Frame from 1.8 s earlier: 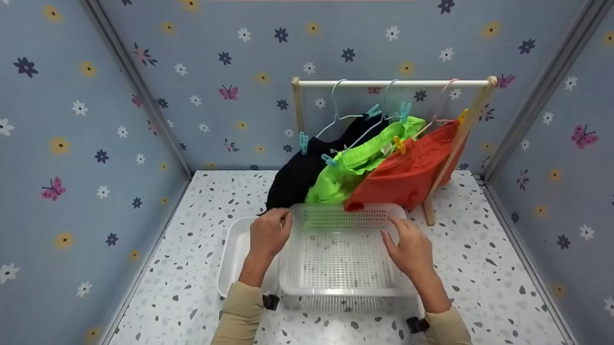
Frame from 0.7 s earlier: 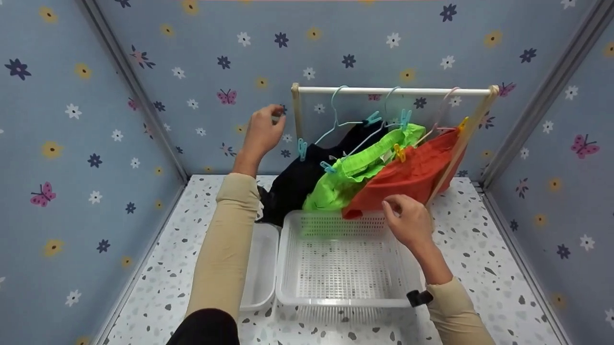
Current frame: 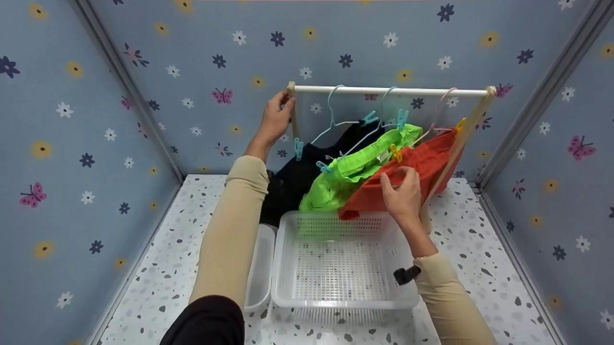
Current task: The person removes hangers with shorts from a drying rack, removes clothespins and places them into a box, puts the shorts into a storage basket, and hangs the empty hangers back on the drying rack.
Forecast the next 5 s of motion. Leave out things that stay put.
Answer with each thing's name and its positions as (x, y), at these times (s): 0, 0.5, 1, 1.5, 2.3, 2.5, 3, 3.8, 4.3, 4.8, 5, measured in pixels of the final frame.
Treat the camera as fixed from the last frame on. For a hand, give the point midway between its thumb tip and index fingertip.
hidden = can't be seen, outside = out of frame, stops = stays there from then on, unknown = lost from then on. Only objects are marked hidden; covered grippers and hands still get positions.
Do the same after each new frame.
red-orange shorts: (398, 180) (398, 180) (389, 183) (419, 177) (414, 201) (418, 202) (437, 210) (477, 228) (461, 242) (427, 235) (409, 234)
pink wire hanger: (433, 127) (433, 127) (431, 126) (437, 126) (446, 125) (446, 123) (455, 129) (489, 150) (480, 164) (431, 170) (411, 167)
yellow clothespin: (460, 125) (460, 125) (462, 124) (462, 121) (442, 121) (439, 119) (442, 108) (453, 124) (413, 138) (351, 158) (331, 162)
yellow clothespin: (395, 152) (395, 152) (393, 148) (404, 157) (441, 165) (446, 162) (466, 177) (522, 209) (541, 227) (507, 218) (486, 206)
right hand: (383, 167) (391, 152) (398, 140) (402, 153) (428, 164) (431, 164) (448, 177) (497, 205) (502, 216) (464, 214) (446, 208)

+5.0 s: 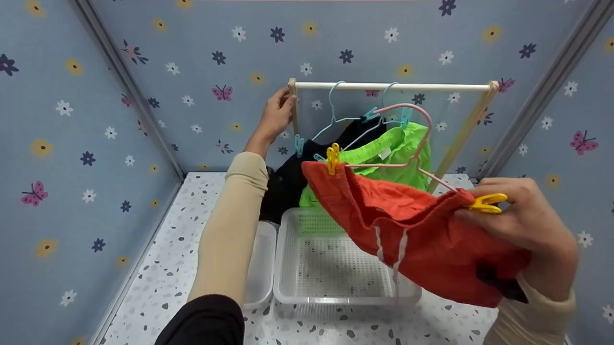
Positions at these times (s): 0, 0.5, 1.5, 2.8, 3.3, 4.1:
red-orange shorts: (413, 233) (374, 235) (366, 237) (367, 260) stops
pink wire hanger: (413, 164) (382, 157) (355, 178) (346, 217) (344, 222) (353, 225)
yellow clothespin: (333, 159) (305, 163) (293, 185) (296, 226) (296, 236) (301, 241)
yellow clothespin: (488, 203) (451, 186) (414, 201) (401, 230) stops
left hand: (289, 88) (276, 107) (244, 183) (284, 217) (288, 226) (296, 233)
right hand: (448, 205) (419, 195) (385, 206) (381, 238) (380, 236) (388, 233)

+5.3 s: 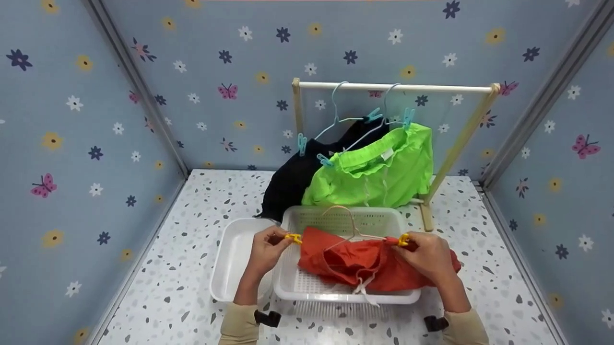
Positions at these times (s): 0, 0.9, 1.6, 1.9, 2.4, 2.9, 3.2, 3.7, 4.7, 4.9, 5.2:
red-orange shorts: (365, 263) (364, 264) (365, 264) (365, 265) (366, 266) (365, 267) (367, 269) (372, 270) (390, 260) (387, 257) (383, 251)
pink wire hanger: (356, 234) (356, 234) (356, 232) (356, 231) (355, 231) (362, 231) (367, 234) (366, 233) (332, 236) (328, 238) (310, 241)
yellow clothespin: (294, 238) (258, 229) (246, 233) (255, 248) stops
yellow clothespin: (403, 240) (402, 241) (402, 240) (401, 239) (400, 240) (402, 245) (404, 251) (407, 251) (377, 235) (369, 234) (355, 232)
left hand: (284, 235) (258, 223) (239, 229) (242, 229) (246, 229) (251, 231) (259, 234) (275, 239) (312, 228) unknown
right hand: (392, 241) (391, 243) (390, 242) (390, 243) (390, 245) (403, 251) (409, 264) (420, 267) (419, 229) (413, 222) (398, 212)

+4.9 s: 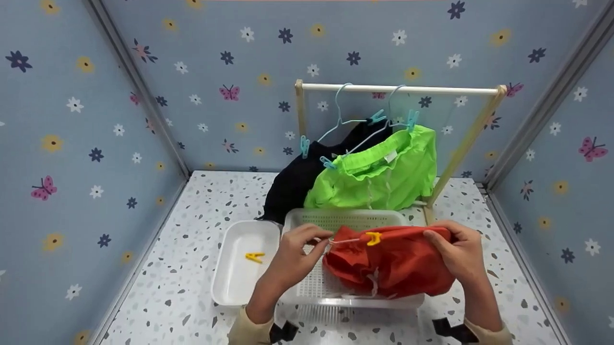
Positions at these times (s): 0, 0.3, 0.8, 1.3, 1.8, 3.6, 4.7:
red-orange shorts: (391, 262) (388, 257) (376, 253) (378, 253) (374, 255) (382, 254) (386, 257)
pink wire hanger: (331, 242) (314, 246) (293, 229) (292, 236) (289, 235) (329, 232) (333, 229)
yellow clothespin: (373, 239) (359, 237) (345, 221) (349, 225) (347, 228) (254, 226) (245, 244)
right hand: (418, 226) (404, 217) (385, 201) (388, 202) (386, 204) (406, 205) (416, 210)

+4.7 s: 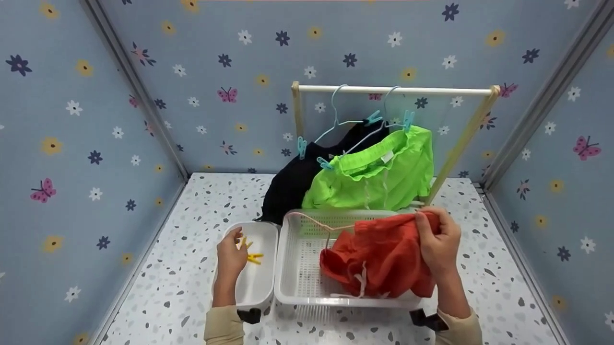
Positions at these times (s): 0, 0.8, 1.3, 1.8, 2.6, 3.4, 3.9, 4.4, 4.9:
red-orange shorts: (382, 256) (384, 257) (386, 258) (394, 262) (399, 266) (378, 265) (364, 256) (355, 258) (354, 257)
pink wire hanger: (330, 229) (333, 229) (337, 233) (346, 234) (365, 227) (357, 228) (353, 219) (345, 220) (340, 217)
yellow clothespin: (244, 244) hidden hidden hidden (233, 275) stops
left hand: (236, 231) (246, 235) (251, 241) (257, 242) (264, 244) (273, 245) (282, 235) (284, 233) (289, 227)
right hand: (411, 209) (414, 209) (418, 213) (429, 225) (436, 239) (416, 238) (411, 232) (404, 231) (399, 229)

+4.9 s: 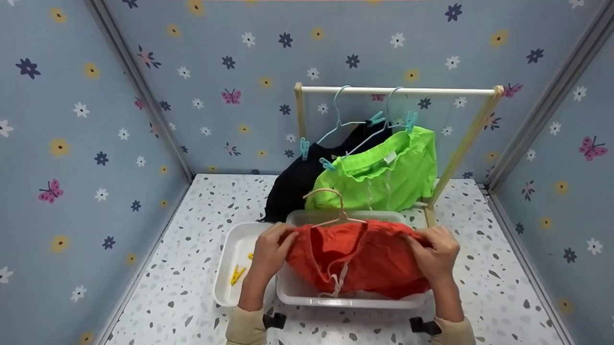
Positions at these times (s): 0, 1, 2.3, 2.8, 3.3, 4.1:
red-orange shorts: (357, 258) (344, 258) stops
pink wire hanger: (342, 218) (335, 217) (334, 221) (331, 221) (326, 219) (324, 217)
left hand: (292, 227) (308, 222) (305, 225) (301, 225) (299, 225) (296, 221)
right hand: (402, 230) (384, 230) (375, 233) (389, 238) unknown

